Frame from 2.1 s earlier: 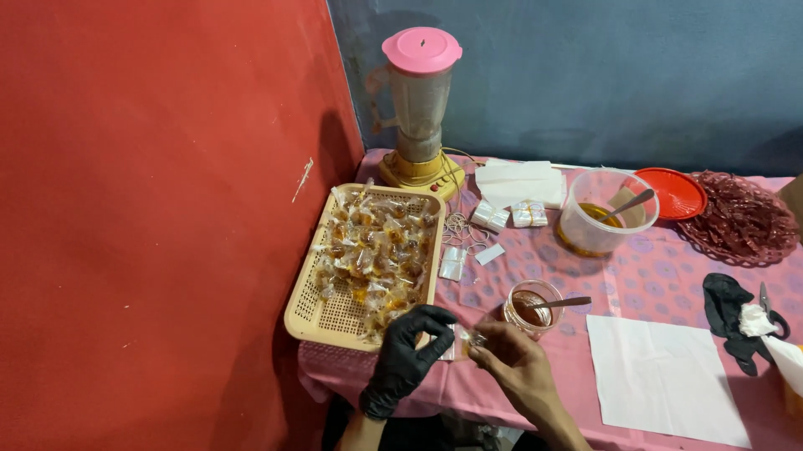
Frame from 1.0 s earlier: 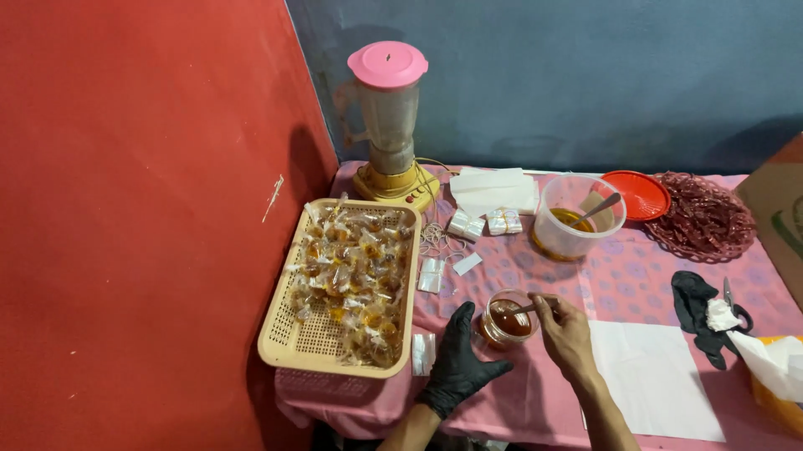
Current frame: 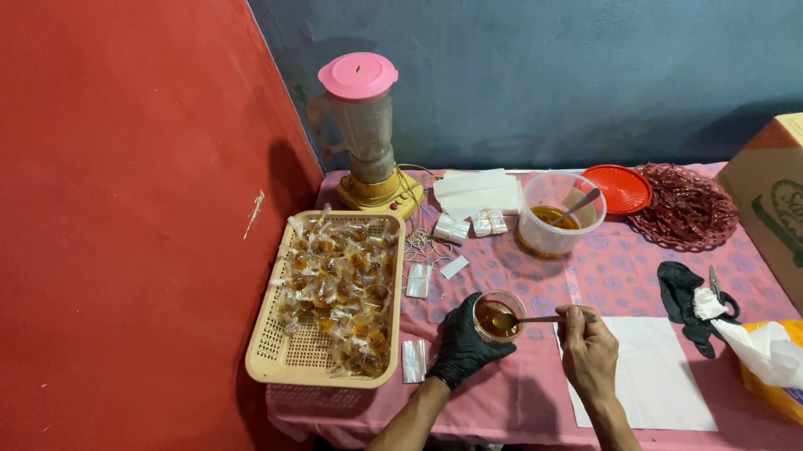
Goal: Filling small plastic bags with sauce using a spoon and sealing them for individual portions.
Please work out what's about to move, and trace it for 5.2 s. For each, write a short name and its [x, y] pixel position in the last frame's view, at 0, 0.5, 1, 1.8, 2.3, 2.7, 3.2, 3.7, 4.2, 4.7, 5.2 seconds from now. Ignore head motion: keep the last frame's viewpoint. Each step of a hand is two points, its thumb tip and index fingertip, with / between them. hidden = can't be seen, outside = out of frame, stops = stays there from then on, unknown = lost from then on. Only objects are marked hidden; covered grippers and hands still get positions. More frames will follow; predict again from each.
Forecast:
small metal spoon: [534, 319] [527, 327] [513, 340] [538, 314] [525, 309] [512, 323] [518, 321] [530, 323] [528, 316] [528, 321] [524, 316]
right hand: [573, 310]/[556, 314] [550, 338]/[537, 328] [537, 347]/[530, 342] [566, 314]/[557, 311] [533, 322]/[527, 314] [526, 333]/[516, 325] [548, 329]/[536, 334] [554, 319]/[544, 322] [557, 306]/[544, 313] [552, 300]/[544, 309] [547, 303]/[539, 308]

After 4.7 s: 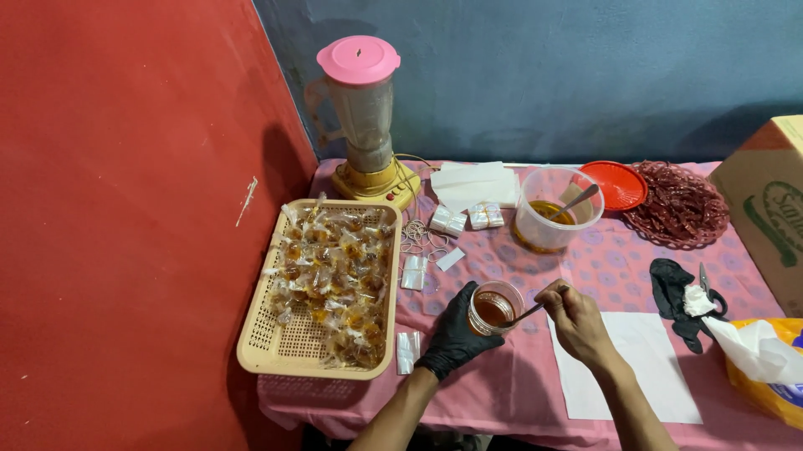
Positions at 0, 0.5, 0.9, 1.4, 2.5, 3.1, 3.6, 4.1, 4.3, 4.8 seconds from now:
small metal spoon: [526, 313] [522, 308] [521, 307] [515, 313] [515, 311] [514, 296] [496, 312] [506, 307] [508, 303] [516, 305]
left hand: [502, 339]/[471, 284] [505, 339]/[473, 286] [507, 342]/[469, 285] [503, 342]/[467, 286] [459, 367]/[456, 352] [457, 368]/[455, 354] stops
right hand: [549, 292]/[541, 301] [545, 295]/[535, 300] [553, 299]/[541, 302] [540, 306]/[530, 308] [527, 293]/[523, 301] [527, 293]/[526, 289] [509, 309]/[505, 310] [532, 299]/[525, 299] [533, 282]/[524, 288] [529, 288]/[499, 288]

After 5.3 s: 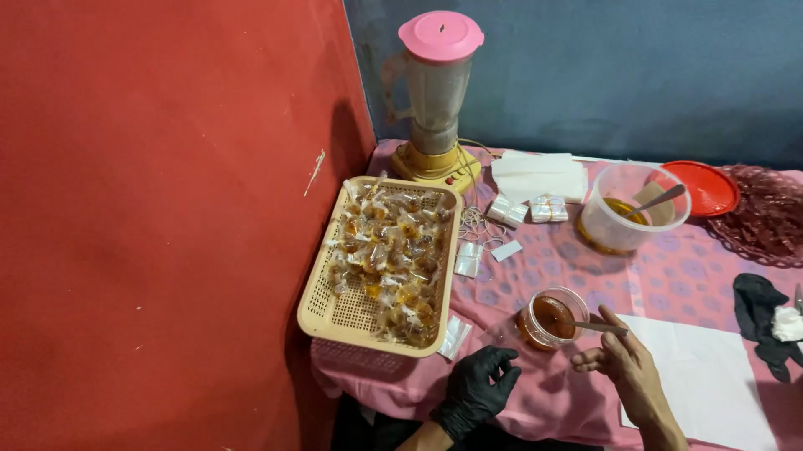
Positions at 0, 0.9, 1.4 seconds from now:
small empty clear plastic bag: [504, 332] [504, 332] [516, 353]
left hand: [513, 366]/[513, 353] [488, 350]/[488, 335] [503, 350]/[504, 344]
right hand: [603, 334]/[597, 310] [502, 366]/[502, 370] [524, 368]/[517, 353]

